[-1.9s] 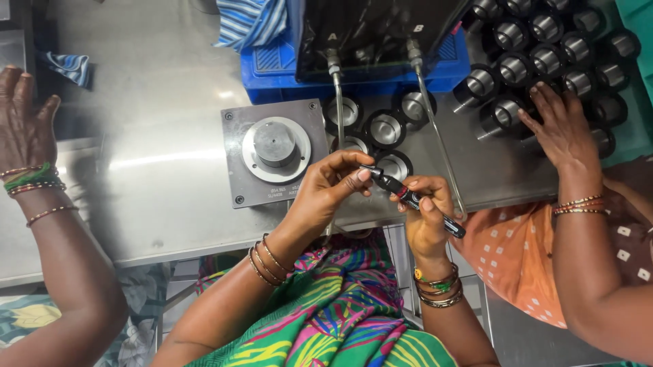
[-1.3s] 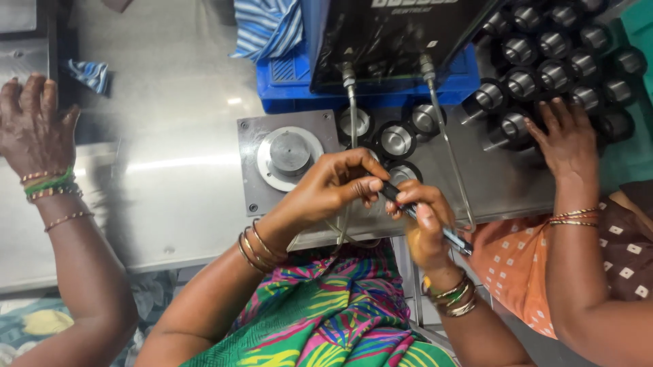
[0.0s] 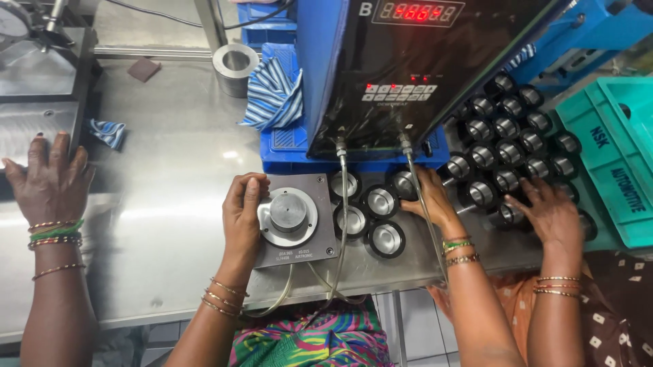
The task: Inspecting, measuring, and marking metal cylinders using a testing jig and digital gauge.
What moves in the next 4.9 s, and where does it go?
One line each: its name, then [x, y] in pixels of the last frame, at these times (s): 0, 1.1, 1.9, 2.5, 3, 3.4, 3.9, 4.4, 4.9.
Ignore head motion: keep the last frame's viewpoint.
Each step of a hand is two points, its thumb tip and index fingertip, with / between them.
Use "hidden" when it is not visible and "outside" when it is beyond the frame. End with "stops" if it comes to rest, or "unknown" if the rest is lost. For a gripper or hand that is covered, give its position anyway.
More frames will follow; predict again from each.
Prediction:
black metal cylinder ring: [406, 183] [324, 212] [279, 215] [286, 215] [291, 216] [288, 221] [162, 226] [86, 265] [86, 265]
black metal cylinder ring: [386, 239] hidden hidden [384, 241] [397, 240] [371, 211] [291, 203] [289, 213] [291, 214]
black metal cylinder ring: [381, 201] [381, 201] [381, 201] [381, 201] [381, 201] [381, 201] [381, 201] [381, 201] [392, 226]
left hand: [254, 180]/[266, 180] [246, 184]/[263, 180] [257, 198]/[257, 183] [311, 246]/[284, 185] [304, 249]/[297, 193] [308, 238]/[295, 200] [195, 227]/[161, 241] [254, 228]/[220, 205] [303, 252]/[287, 194]
right hand: [399, 206]/[414, 165] [312, 234]/[329, 172] [326, 229]/[348, 183] [361, 256]/[394, 219] [378, 253]/[402, 222] [349, 232]/[378, 185] [270, 231]/[285, 182] [359, 192]/[365, 177] [371, 236]/[391, 210]

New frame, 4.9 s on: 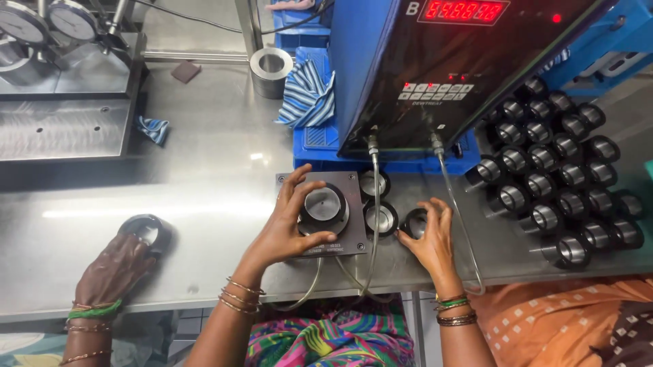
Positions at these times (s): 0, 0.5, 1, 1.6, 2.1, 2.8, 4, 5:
black metal cylinder ring: [322, 205] [324, 202] [330, 204] [330, 192] [186, 221] [132, 241] [132, 241] hidden
black metal cylinder ring: [418, 223] [420, 225] [429, 229] [389, 205] [320, 196] [324, 199] [323, 199] [311, 203]
left hand: [336, 240]/[323, 184] [22, 243]/[46, 183] [344, 229]/[326, 179] [347, 218]/[324, 200] [216, 225]/[185, 233] [313, 190]/[311, 184] [306, 185]/[304, 180] [240, 222]/[285, 143]
right hand: [397, 232]/[418, 207] [398, 234]/[424, 206] [411, 233]/[440, 211] [369, 214]/[396, 179] [302, 213]/[317, 176] [309, 215]/[331, 194] [304, 216]/[325, 184] [393, 198]/[405, 184]

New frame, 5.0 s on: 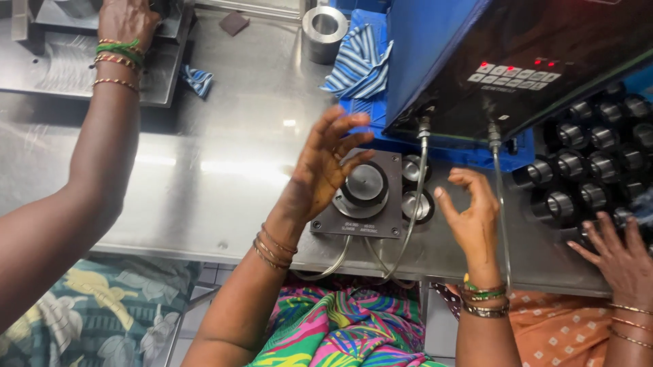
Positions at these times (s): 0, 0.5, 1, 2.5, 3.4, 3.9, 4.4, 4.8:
black metal cylinder ring: [363, 183] [375, 188] [377, 187] [173, 181] [173, 181] hidden hidden hidden
black metal cylinder ring: [416, 206] [421, 209] [467, 206] [369, 185] [382, 187] [251, 168] [184, 177] [184, 177]
black metal cylinder ring: [413, 168] [413, 168] [413, 168] [420, 194] [453, 204] [369, 180] [366, 186] [364, 185]
left hand: [291, 192]/[342, 117] [380, 226]/[392, 175] [384, 219]/[384, 166] [378, 214]/[369, 159] [383, 212]/[385, 155] [273, 179]/[244, 148] [310, 177]/[278, 142] [365, 218]/[371, 166]
right hand: [437, 191]/[453, 179] [396, 217]/[425, 192] [447, 213]/[475, 194] [406, 212]/[427, 201] [444, 210]/[462, 195] [349, 201]/[376, 165] [396, 191]/[428, 157] [433, 191]/[463, 164]

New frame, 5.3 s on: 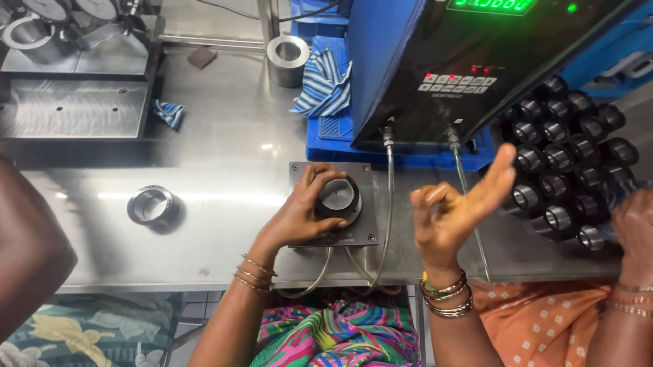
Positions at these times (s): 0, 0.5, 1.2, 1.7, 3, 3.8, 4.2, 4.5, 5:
black metal cylinder ring: [336, 195] [341, 192] [247, 163] [185, 161] stops
black metal cylinder ring: hidden hidden hidden hidden hidden [499, 221] [499, 221] [463, 220] [424, 219]
blue and white striped cloth: [323, 85] [323, 85] [323, 85] [323, 85] [318, 227] [311, 204] [331, 197] [345, 179] [351, 89]
left hand: [345, 227]/[343, 175] [346, 228]/[335, 164] [273, 176]/[240, 148] [330, 119]/[323, 69] [266, 190]/[283, 178] [338, 224]/[307, 197] [352, 225]/[336, 185] [373, 178]/[358, 177] [355, 85]/[337, 68]
right hand: [416, 193]/[507, 167] [413, 182]/[412, 195] [384, 226]/[394, 205] [397, 224]/[402, 211] [329, 248]/[324, 224] [423, 214]/[421, 206] [440, 205]/[442, 196] [448, 210]/[450, 201] [408, 234]/[433, 205]

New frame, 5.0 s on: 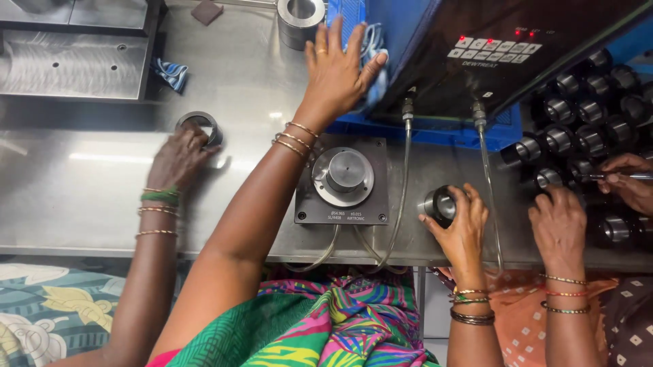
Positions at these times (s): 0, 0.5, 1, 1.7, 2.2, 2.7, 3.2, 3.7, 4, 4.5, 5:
black metal cylinder ring: [442, 206] [429, 188] [327, 172] [348, 169] [358, 173] [368, 164] [234, 194] [151, 168] stops
black metal cylinder ring: hidden hidden hidden hidden [590, 206] [590, 206] [590, 206] [590, 206] [590, 206] [590, 206] [472, 194]
blue and white striped cloth: [371, 61] [345, 83] stops
left hand: [379, 56]/[359, 35] [293, 139]/[318, 134] [291, 136]/[313, 131] [363, 197]/[345, 141] [358, 210]/[358, 152] [375, 191]/[364, 144] [256, 203]/[230, 187] [344, 147]/[345, 136] [351, 152]/[353, 152] stops
right hand: [421, 219]/[449, 191] [412, 197]/[443, 168] [321, 191]/[348, 141] [360, 224]/[379, 195] [364, 226]/[380, 201] [366, 227]/[383, 197] [361, 227]/[380, 198] [360, 228]/[385, 198] [361, 226]/[386, 200] [415, 192]/[437, 175] [441, 199]/[471, 194]

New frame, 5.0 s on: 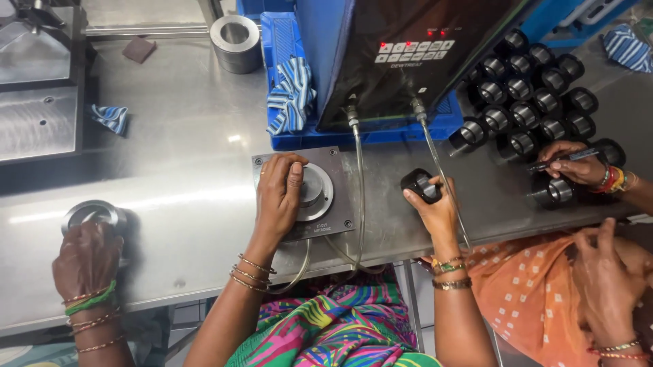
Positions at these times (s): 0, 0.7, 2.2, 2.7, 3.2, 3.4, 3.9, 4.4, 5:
black metal cylinder ring: [420, 188] [271, 199] [270, 202] [279, 204] [298, 193] [297, 193] [301, 191] [172, 219] [90, 241]
left hand: [299, 164]/[303, 163] [237, 169]/[279, 153] [272, 162]/[288, 161] [318, 226]/[305, 167] [331, 226]/[311, 160] [314, 228]/[307, 167] [325, 209]/[308, 164] [202, 223]/[165, 206] [293, 167]/[288, 149]
right hand: [403, 193]/[430, 183] [286, 212]/[310, 172] [288, 216]/[301, 161] [333, 179]/[336, 163] [335, 178]/[337, 163] [337, 180]/[339, 163] [337, 178]/[338, 163] [342, 180]/[357, 148] [309, 199]/[316, 174]

